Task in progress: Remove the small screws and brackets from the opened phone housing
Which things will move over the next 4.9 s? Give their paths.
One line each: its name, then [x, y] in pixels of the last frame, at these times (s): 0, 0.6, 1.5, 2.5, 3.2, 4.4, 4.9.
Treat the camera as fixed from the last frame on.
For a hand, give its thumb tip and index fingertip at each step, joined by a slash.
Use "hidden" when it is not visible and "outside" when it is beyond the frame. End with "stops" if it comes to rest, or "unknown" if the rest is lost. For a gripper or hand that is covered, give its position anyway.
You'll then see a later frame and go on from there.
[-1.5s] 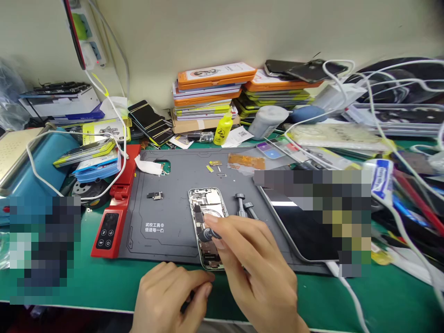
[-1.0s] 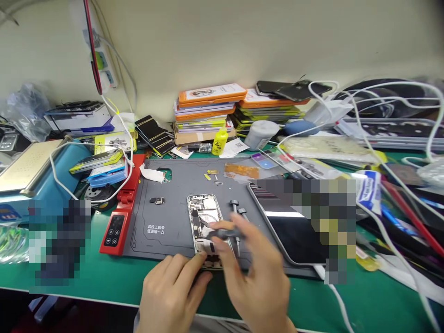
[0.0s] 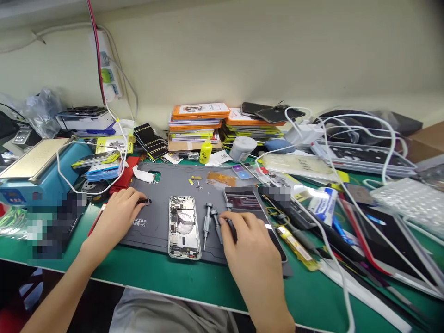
gray precision screwdriver: [231, 228] [222, 234] [227, 241] [236, 237] [235, 236] [201, 226] [162, 225]
small black and silver phone component: [145, 201] [148, 209] [151, 228] [186, 249] [188, 253] hidden hidden
left hand: [143, 201]/[144, 202] [147, 205]/[150, 210] [142, 213]/[153, 210] [194, 256]/[190, 251] [188, 247]/[194, 248] [188, 259]/[195, 252] [190, 274]/[185, 279]
right hand: [225, 220]/[222, 217] [209, 225]/[216, 225] [214, 231]/[216, 227] [233, 233]/[237, 228] [232, 231]/[235, 225] [201, 229]/[202, 212] [161, 225]/[154, 219]

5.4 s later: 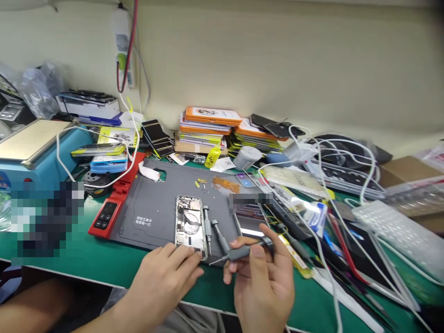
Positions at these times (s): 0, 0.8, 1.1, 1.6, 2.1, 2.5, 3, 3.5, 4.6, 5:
gray precision screwdriver: [243, 251] [233, 251] [233, 251] [233, 251] [235, 252] [233, 252] [233, 252] [243, 252] [239, 249] [239, 253]
right hand: [257, 243]/[258, 230] [244, 243]/[241, 229] [244, 242]/[241, 229] [243, 243]/[242, 230] [248, 245]/[246, 231] [244, 243]/[242, 229] [244, 243]/[242, 230] [256, 246]/[256, 231] [236, 249]/[244, 232] [238, 254]/[251, 232]

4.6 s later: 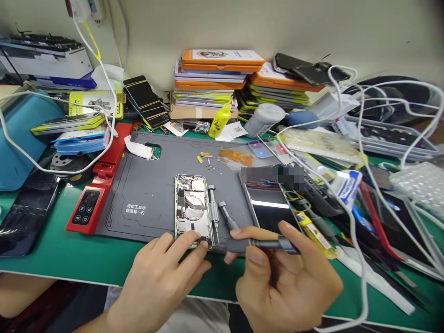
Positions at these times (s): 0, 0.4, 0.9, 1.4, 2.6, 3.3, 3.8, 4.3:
gray precision screwdriver: [253, 244] [255, 253] [256, 252] [255, 250] [263, 252] [246, 237] [246, 238] [242, 237]
right hand: [248, 242]/[262, 222] [253, 252]/[276, 226] [248, 252]/[284, 227] [246, 248]/[284, 225] [249, 250]/[288, 229] [232, 234]/[249, 213] [233, 234]/[251, 215] [222, 239]/[258, 230]

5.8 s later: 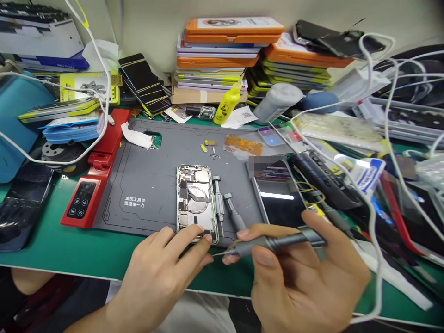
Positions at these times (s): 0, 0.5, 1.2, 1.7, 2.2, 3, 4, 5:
gray precision screwdriver: [271, 244] [260, 242] [261, 241] [259, 239] [258, 238] [245, 238] [222, 231] [209, 240]
right hand: [244, 240]/[305, 212] [243, 240]/[286, 208] [246, 244]/[289, 209] [245, 241]/[286, 206] [241, 240]/[286, 206] [226, 233]/[265, 209] [210, 229]/[220, 208] [216, 233]/[212, 225]

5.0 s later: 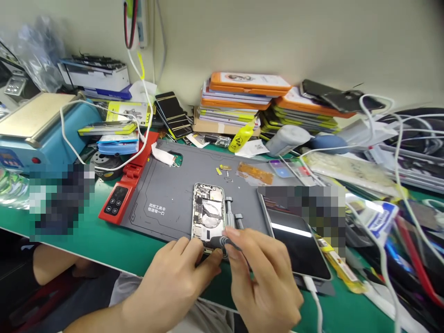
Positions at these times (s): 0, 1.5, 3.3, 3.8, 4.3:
gray precision screwdriver: [226, 244] [274, 181] hidden [274, 214] [271, 211]
left hand: [217, 263]/[218, 254] [217, 258]/[207, 260] [237, 220]/[236, 229] [238, 224]/[238, 230] [239, 226]/[236, 231]
right hand: [231, 243]/[232, 228] [280, 175]/[282, 147] unknown

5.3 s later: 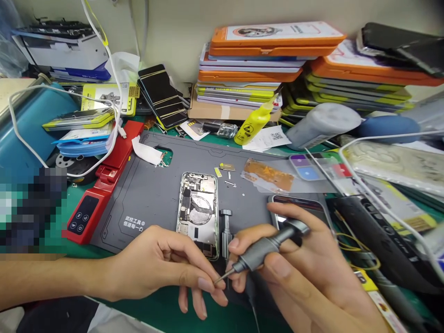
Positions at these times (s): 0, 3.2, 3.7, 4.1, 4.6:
left hand: [224, 287]/[218, 288] [225, 313]/[241, 302] [220, 302]/[236, 307] [220, 300]/[236, 304] [220, 303]/[238, 309]

